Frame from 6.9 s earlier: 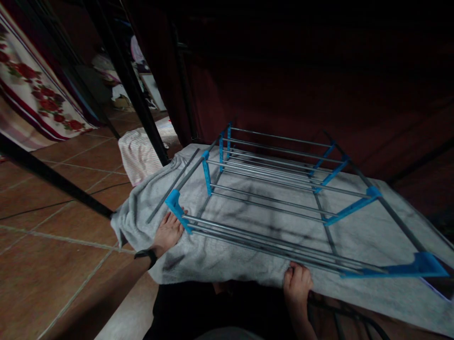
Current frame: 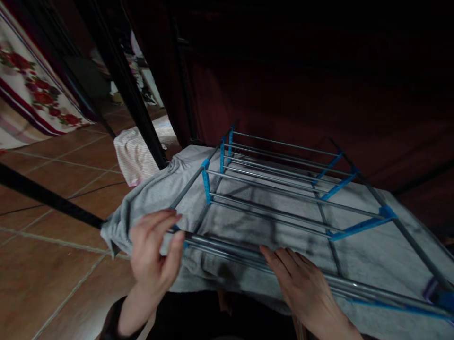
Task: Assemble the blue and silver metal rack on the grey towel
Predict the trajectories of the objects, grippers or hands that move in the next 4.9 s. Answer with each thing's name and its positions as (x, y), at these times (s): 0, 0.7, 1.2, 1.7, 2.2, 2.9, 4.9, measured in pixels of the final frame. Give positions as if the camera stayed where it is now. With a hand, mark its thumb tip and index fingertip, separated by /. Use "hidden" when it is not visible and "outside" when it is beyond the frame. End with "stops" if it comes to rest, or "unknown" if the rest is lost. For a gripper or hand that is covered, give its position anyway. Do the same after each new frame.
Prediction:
left hand: (182, 231)/(182, 217) (170, 196)/(183, 205) (172, 198)/(183, 206) (187, 211)/(185, 200) (193, 220)/(181, 212) (191, 218)/(181, 215) unknown
right hand: (288, 270)/(261, 250) (275, 265)/(259, 247) (272, 265)/(260, 247) (270, 263)/(259, 247) (269, 267)/(262, 252) (268, 265)/(262, 253) (280, 263)/(289, 268)

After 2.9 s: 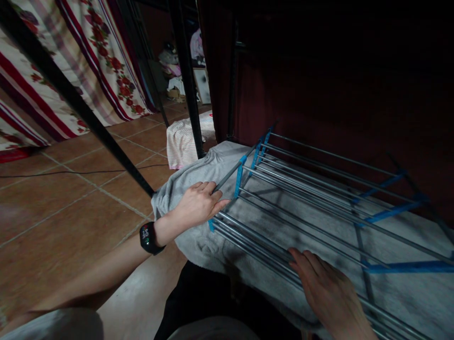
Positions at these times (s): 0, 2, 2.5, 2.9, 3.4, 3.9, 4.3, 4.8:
silver metal rod: (298, 266) (297, 263) (299, 263) (298, 262) (299, 260) (303, 257) (300, 263) (298, 264)
blue and silver metal rack: (298, 212) (305, 207) (307, 206) (307, 208) (308, 208) (304, 211) stops
right hand: (295, 266)/(289, 254) (307, 269)/(315, 277) (307, 270)/(314, 274) (307, 270)/(312, 271) (292, 260)/(291, 256) (297, 259)/(291, 252) (298, 265)/(289, 252) (297, 265)/(288, 253)

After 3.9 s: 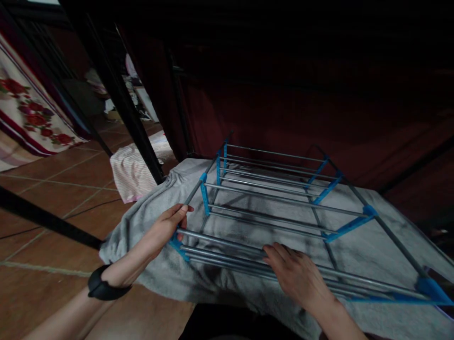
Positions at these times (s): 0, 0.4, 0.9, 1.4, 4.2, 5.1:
silver metal rod: (277, 255) (276, 262) (274, 263) (274, 262) (288, 262) (288, 262)
left hand: (193, 206)/(192, 216) (190, 204)/(194, 212) (190, 205)/(195, 210) (190, 205)/(195, 211) (226, 180)/(216, 179) (223, 183)/(218, 179)
right hand: (271, 260)/(265, 256) (272, 265)/(263, 256) (272, 266)/(263, 257) (272, 265)/(264, 256) (268, 198)/(267, 200) (268, 197)/(266, 197)

